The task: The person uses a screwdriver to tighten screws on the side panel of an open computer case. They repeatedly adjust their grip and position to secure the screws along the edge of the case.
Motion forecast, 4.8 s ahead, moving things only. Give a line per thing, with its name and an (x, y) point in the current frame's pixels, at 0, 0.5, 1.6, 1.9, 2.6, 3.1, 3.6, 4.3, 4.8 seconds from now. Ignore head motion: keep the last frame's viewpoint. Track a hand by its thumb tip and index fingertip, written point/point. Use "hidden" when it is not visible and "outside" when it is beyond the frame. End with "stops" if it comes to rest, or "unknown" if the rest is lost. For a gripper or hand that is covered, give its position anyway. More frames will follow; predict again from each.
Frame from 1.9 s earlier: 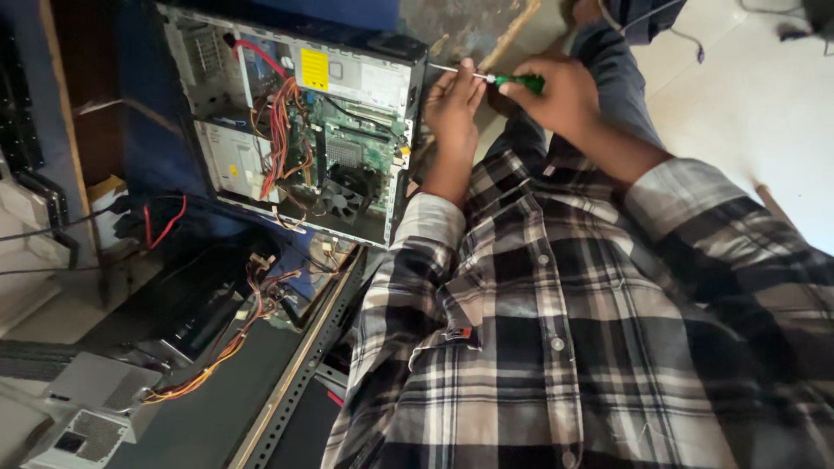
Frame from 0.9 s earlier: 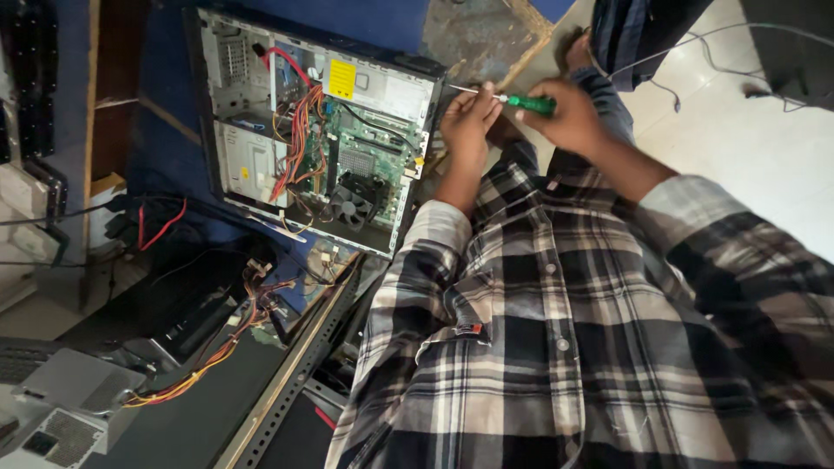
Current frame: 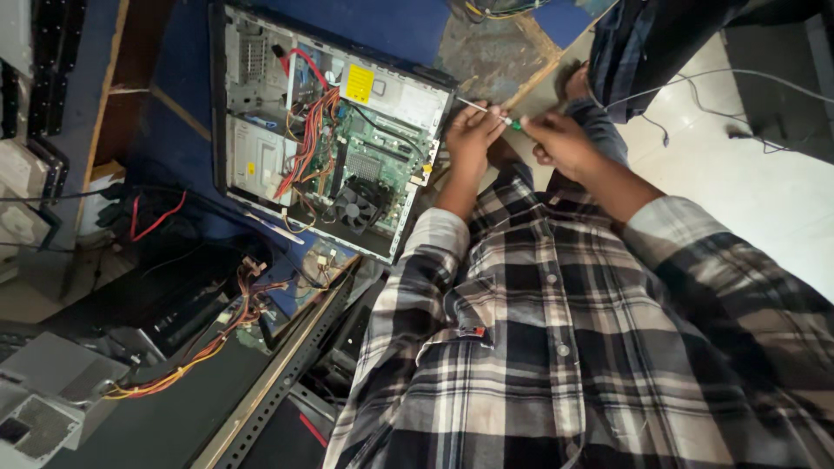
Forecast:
green-handled screwdriver: (509, 121) (510, 120) (511, 115) (507, 120) (506, 120) (506, 118) (506, 115) (618, 109) (657, 57)
left hand: (499, 96)/(490, 87) (497, 90)/(487, 84) (495, 87)/(489, 89) (495, 95)/(487, 92) (494, 91)/(484, 84) (496, 89)/(490, 86) (495, 82)/(491, 85) outside outside
right hand: (514, 108)/(522, 119) (509, 118)/(523, 126) (509, 123)/(523, 122) (508, 114)/(511, 136) (502, 118)/(516, 125) (512, 99)/(513, 122) (504, 118)/(511, 117) (631, 118)/(633, 126) (681, 72)/(675, 78)

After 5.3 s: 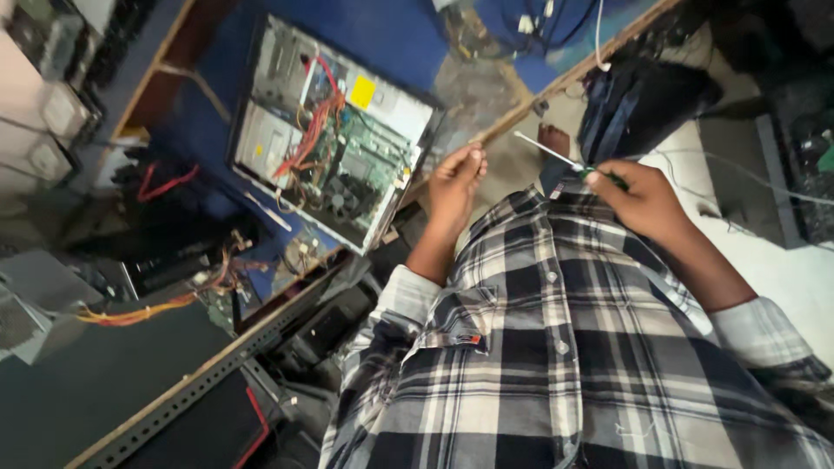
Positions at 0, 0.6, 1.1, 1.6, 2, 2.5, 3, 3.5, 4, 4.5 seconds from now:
green-handled screwdriver: (576, 167) (519, 237) (514, 239) (500, 199) (476, 175) (473, 172) (474, 167) (479, 156) (478, 162) (478, 165)
left hand: (477, 153)/(478, 141) (461, 212)/(463, 199) (463, 207)/(465, 192) (460, 158)/(467, 154) (445, 134)/(441, 125) (447, 134)/(440, 122) (446, 132)/(438, 124) (458, 126)/(457, 129) (463, 133)/(462, 127) (464, 131)/(459, 134)
right hand: (590, 181)/(591, 184) (533, 246)/(539, 248) (527, 243)/(527, 261) (504, 209)/(514, 213) (476, 183)/(489, 182) (472, 178)/(485, 180) (464, 170)/(477, 175) (475, 159)/(484, 159) (473, 150)/(474, 172) (474, 153)/(476, 177)

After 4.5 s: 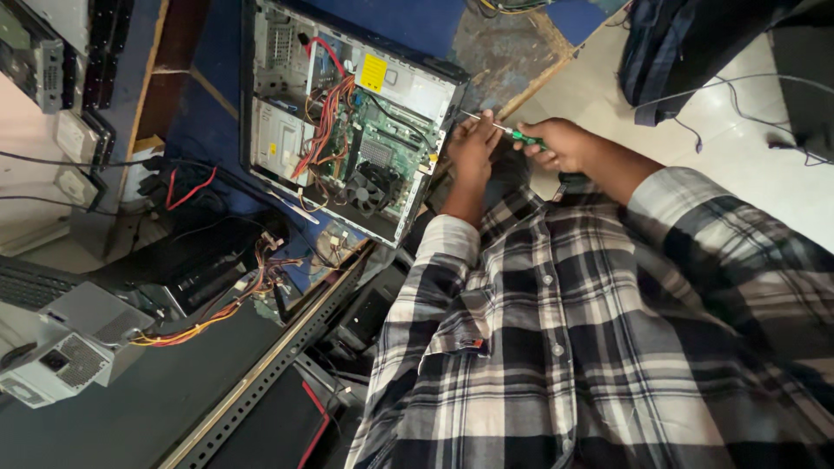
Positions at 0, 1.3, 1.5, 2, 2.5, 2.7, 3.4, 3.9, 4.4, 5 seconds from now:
right hand: (504, 119)/(507, 146) (506, 125)/(517, 131) (503, 116)/(509, 143) (507, 132)/(520, 122) (511, 140)/(518, 129) (512, 137)/(522, 131) (503, 124)/(502, 144) (508, 127)/(512, 145) (508, 136)/(522, 139) (506, 129)/(515, 143)

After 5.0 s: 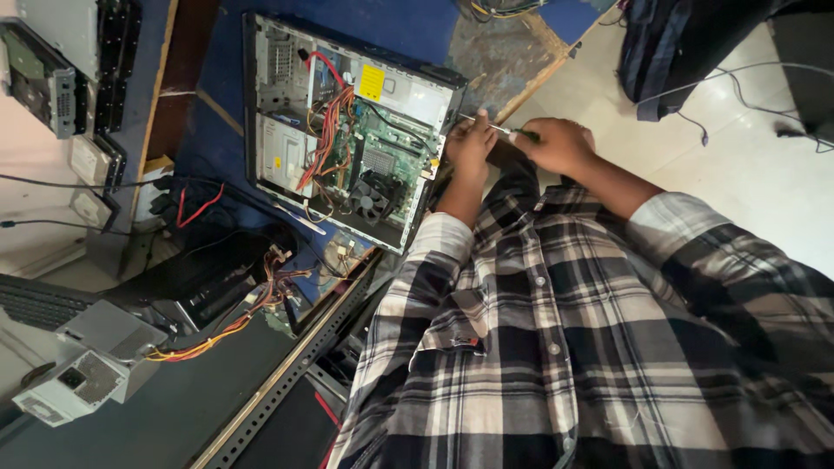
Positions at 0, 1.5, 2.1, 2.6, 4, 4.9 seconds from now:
left hand: (486, 93)/(475, 104) (465, 99)/(463, 87) (466, 96)/(468, 83) (466, 96)/(465, 80) (486, 97)/(483, 98) (490, 97)/(482, 103)
right hand: (508, 130)/(518, 144) (511, 144)/(524, 136) (517, 139)/(527, 130) (514, 150)/(523, 146) (515, 128)/(524, 128) (507, 134)/(510, 146)

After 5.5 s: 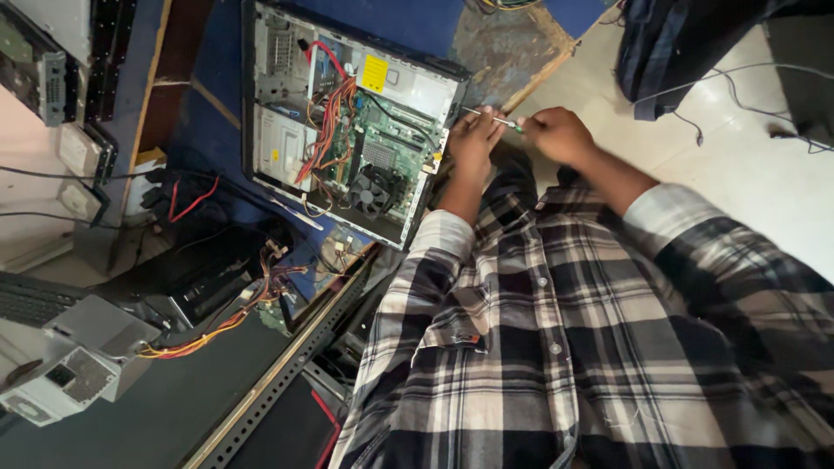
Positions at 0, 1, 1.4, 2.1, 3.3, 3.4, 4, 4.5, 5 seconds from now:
left hand: (491, 91)/(491, 90) (476, 94)/(476, 78) (457, 92)/(463, 83) (459, 97)/(457, 86) (470, 94)/(472, 91) (467, 94)/(472, 88) (466, 96)/(469, 93) (480, 97)/(477, 91) (481, 91)/(474, 106)
right hand: (511, 121)/(517, 136) (509, 148)/(517, 138) (506, 142)/(517, 134) (513, 133)/(520, 131) (504, 135)/(522, 135) (502, 135)/(513, 141) (505, 137)/(516, 136) (504, 117)/(510, 141) (506, 146)/(517, 134)

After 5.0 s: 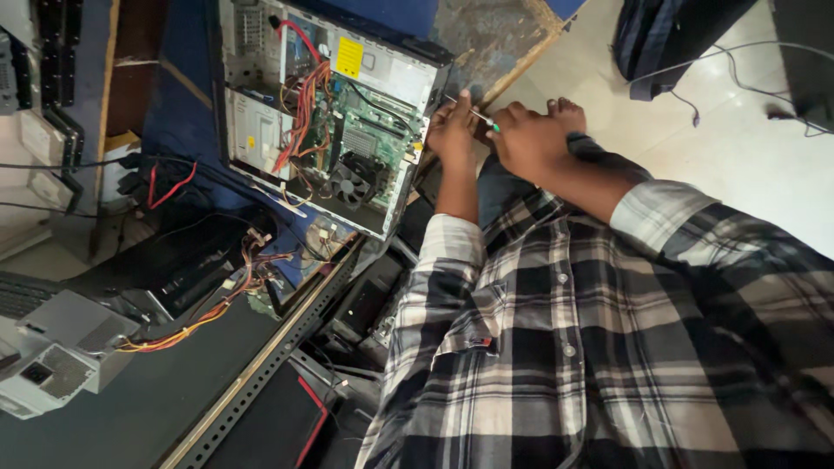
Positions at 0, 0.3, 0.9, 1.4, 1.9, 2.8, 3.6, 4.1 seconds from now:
green-handled screwdriver: (489, 122) (499, 121) (496, 110) (502, 110) (501, 109) (500, 111) (496, 114) (498, 121)
left hand: (464, 72)/(457, 88) (468, 78)/(470, 76) (438, 105)/(380, 63) (438, 116)/(369, 32) stops
right hand: (490, 132)/(502, 119) (483, 117)/(485, 127) (499, 123)/(507, 105) (494, 106)/(496, 119) (493, 105)/(508, 122) (495, 125)/(516, 120) (485, 112)/(498, 126) (490, 122)/(503, 138)

